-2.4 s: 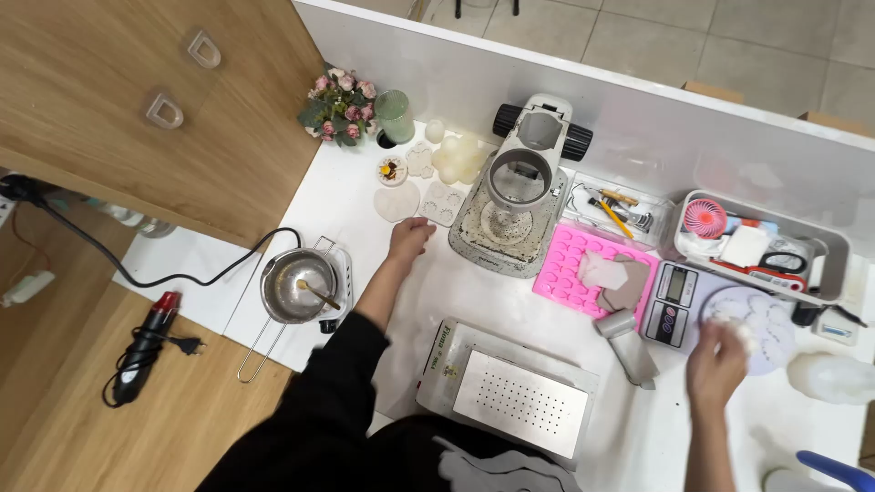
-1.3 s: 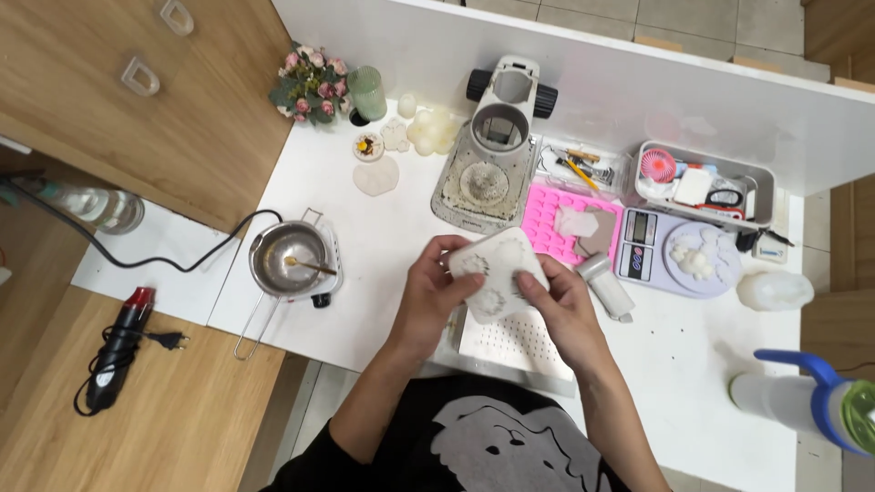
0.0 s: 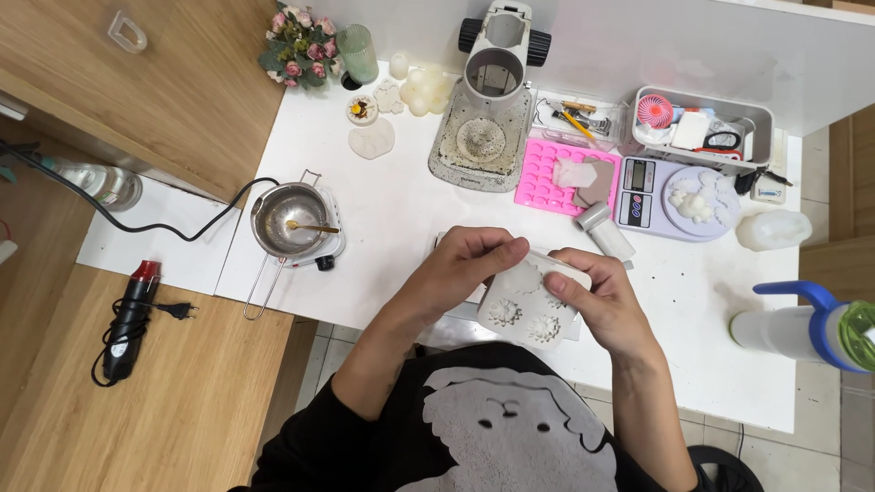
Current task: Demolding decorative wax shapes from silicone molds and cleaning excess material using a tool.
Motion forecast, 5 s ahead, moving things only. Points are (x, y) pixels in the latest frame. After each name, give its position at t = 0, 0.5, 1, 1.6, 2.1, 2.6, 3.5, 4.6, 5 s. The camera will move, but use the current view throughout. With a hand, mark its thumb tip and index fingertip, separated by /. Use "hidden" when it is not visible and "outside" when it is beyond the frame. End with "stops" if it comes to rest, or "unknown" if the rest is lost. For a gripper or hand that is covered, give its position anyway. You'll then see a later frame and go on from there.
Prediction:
square white silicone flower mold: (533, 299) (547, 300) (540, 248) (546, 225) (555, 226) (528, 218) (514, 223) (511, 249) (517, 245)
white wax flower: hidden hidden hidden (521, 246) (533, 252) (538, 246) (547, 234) (539, 263) (538, 258)
left hand: (521, 245)/(526, 268) (539, 235)/(549, 255) (519, 221)/(527, 237) (513, 210)/(534, 222) (525, 218)/(541, 234) (518, 216)/(520, 199) (519, 226)/(515, 201) (527, 238)/(527, 220) (521, 230)/(533, 221)
right hand: (549, 278)/(540, 277) (573, 276)/(552, 270) (567, 254)/(578, 210) (554, 250)/(540, 234) (558, 256)/(553, 245) (524, 262)/(554, 220) (581, 229)/(578, 223) (555, 236)/(545, 250) (566, 228)/(529, 241)

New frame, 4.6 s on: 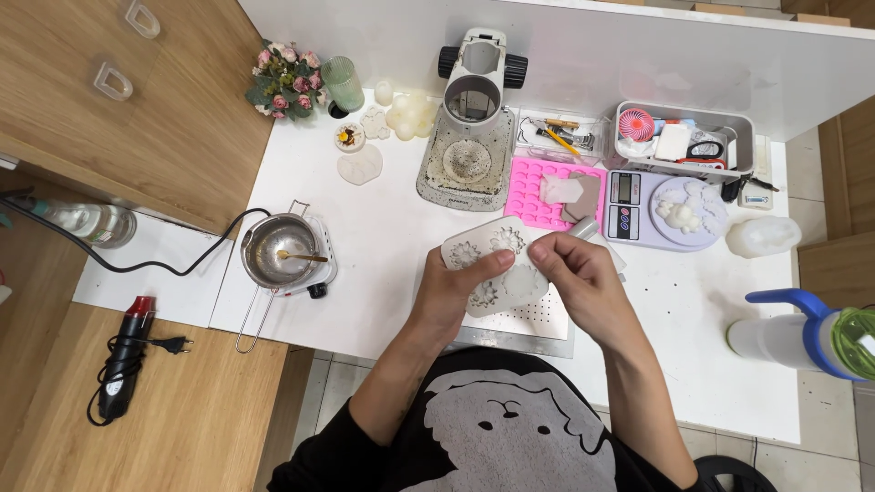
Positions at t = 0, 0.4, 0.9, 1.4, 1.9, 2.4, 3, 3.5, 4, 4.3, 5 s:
square white silicone flower mold: (495, 265) (501, 262) (529, 224) (557, 210) (539, 220) (545, 227) (541, 236) (537, 254) (526, 270) (530, 269) (603, 254)
white wax flower: (520, 279) (518, 274) (542, 256) hidden hidden hidden (527, 260) (520, 276) (513, 284) (510, 289) (508, 270)
left hand: (505, 255)/(506, 237) (499, 248)/(513, 238) (543, 273)/(521, 245) (554, 254)/(545, 229) (525, 248)/(539, 240) (541, 264)/(534, 239) (550, 279)/(529, 250) (539, 291)/(518, 269) (520, 290)/(519, 284) (512, 282)/(517, 282) (486, 248)/(523, 252)
right hand: (534, 251)/(526, 265) (544, 243)/(510, 257) (571, 234)/(546, 251) (571, 235)/(559, 241) (545, 230)/(545, 243) (559, 239)/(547, 253) (556, 245)/(543, 247) (539, 263)/(544, 232) (528, 277)/(523, 253) (535, 270)/(530, 250) (635, 261)/(628, 244)

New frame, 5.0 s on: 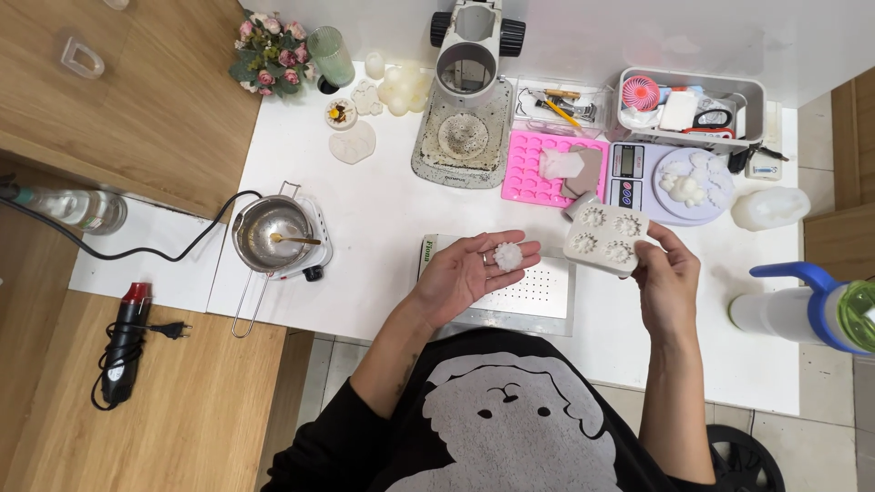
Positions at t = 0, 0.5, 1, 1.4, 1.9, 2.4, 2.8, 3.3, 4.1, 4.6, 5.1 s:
square white silicone flower mold: (606, 236) (626, 236) (649, 246) (639, 234) (653, 243) (655, 219) (523, 193) (398, 192) outside outside outside
white wax flower: (507, 256) (584, 216) (632, 220) hidden hidden hidden (506, 302) stops
left hand: (485, 234)/(523, 236) (490, 172)/(592, 177) (547, 179)/(629, 179) (517, 253)/(530, 236) (507, 290)/(505, 284) (501, 283)/(496, 273) (436, 276)/(437, 291) (386, 331)/(375, 322) outside outside outside
right hand: (639, 244)/(632, 225) (655, 243)/(639, 224) (664, 242)/(648, 221) (688, 250)/(678, 217) (706, 256)/(696, 215) (701, 239)/(704, 220) (544, 193)/(540, 181) (418, 177)/(408, 168) (94, 323)/(1, 246) (204, 281)/(177, 253) (340, 266)/(328, 249)

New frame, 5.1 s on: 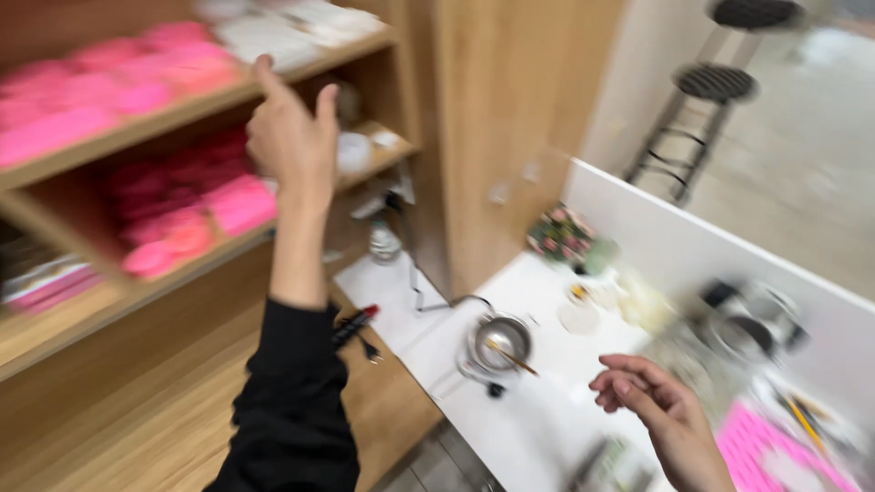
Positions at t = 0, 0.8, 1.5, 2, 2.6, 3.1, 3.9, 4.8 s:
rounded white silicone leaf mold: (597, 304) (597, 304) (597, 304) (611, 302) outside outside outside outside
small white wax leaf: hidden hidden hidden hidden hidden hidden (830, 448) (853, 484)
left hand: (328, 86)/(262, 57) (620, 353)/(614, 345) (569, 317)/(535, 311) (565, 303)/(556, 314) (757, 405)/(753, 400) (807, 450)/(782, 457) (828, 471)/(795, 472) (729, 404)/(712, 410)
right hand: (620, 382)/(603, 364) outside outside outside (852, 459)/(817, 415) (803, 486)/(867, 466) (819, 490)/(835, 467) outside

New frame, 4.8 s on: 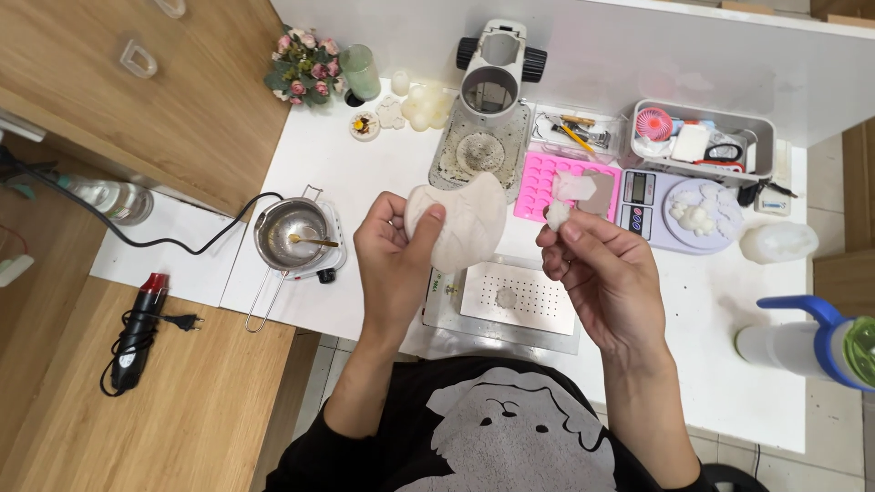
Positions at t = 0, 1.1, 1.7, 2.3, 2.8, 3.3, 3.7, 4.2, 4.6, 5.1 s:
rounded white silicone leaf mold: (458, 223) (461, 230) (483, 227) (526, 261) (530, 280) (515, 277) (512, 278) (516, 274) (515, 266) (500, 258)
small white wax leaf: (556, 215) (550, 253) (527, 290) hidden hidden hidden hidden hidden hidden hidden
serrated white wax leaf: hidden hidden hidden hidden hidden hidden hidden (534, 231) (573, 221) (563, 219)
left hand: (437, 206)/(428, 220) (439, 209)/(434, 216) (445, 212)/(442, 213) (496, 248)/(493, 234) (533, 268)/(538, 258) (526, 258)/(530, 248) (520, 259)/(522, 255) (521, 258)/(519, 252) (516, 259)/(517, 252) (499, 256)/(502, 247)
right hand: (579, 225)/(561, 225) (563, 257)/(556, 251) (529, 290)/(534, 296) (575, 225)/(558, 210) (574, 229)/(576, 222) (546, 260)/(546, 225) (528, 263)/(531, 229) (540, 245)/(541, 221) (595, 224)/(574, 218) (586, 227)/(565, 222)

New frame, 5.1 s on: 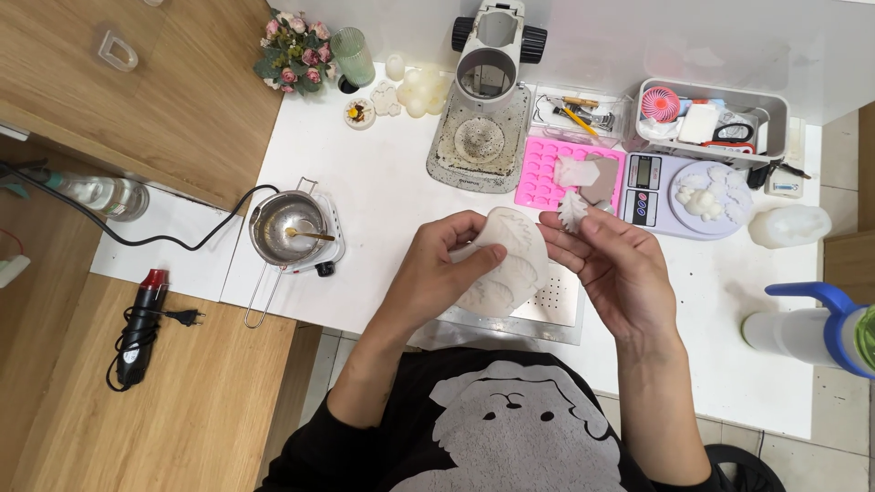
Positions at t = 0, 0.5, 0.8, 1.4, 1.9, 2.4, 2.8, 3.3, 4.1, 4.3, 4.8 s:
rounded white silicone leaf mold: (503, 262) (528, 256) (530, 255) (536, 252) (546, 247) (533, 251) (509, 256) (437, 188) (420, 213) (431, 209) (431, 209)
serrated white wax leaf: (571, 210) (573, 219) (570, 226) (582, 224) (588, 224) (606, 219) (577, 221) (595, 213) (574, 263) (570, 279) (565, 295)
left hand: (504, 250)/(507, 241) (530, 235)/(514, 205) (519, 222)/(512, 212) (510, 211)/(513, 214) (528, 215)/(522, 215) (282, 235)/(282, 228) (416, 238)/(414, 215) (424, 184)/(426, 182) (422, 209)/(411, 205) (486, 248)/(478, 235) (545, 288)/(548, 264)
right hand: (596, 219)/(573, 214) (565, 233)/(568, 207) (559, 238)/(564, 219) (570, 231)/(576, 215) (576, 231)/(584, 216) (592, 225)/(602, 210) (569, 232)/(578, 214) (609, 230)/(596, 218) (586, 266)/(575, 261) (577, 283)/(580, 282) (571, 302)/(574, 300)

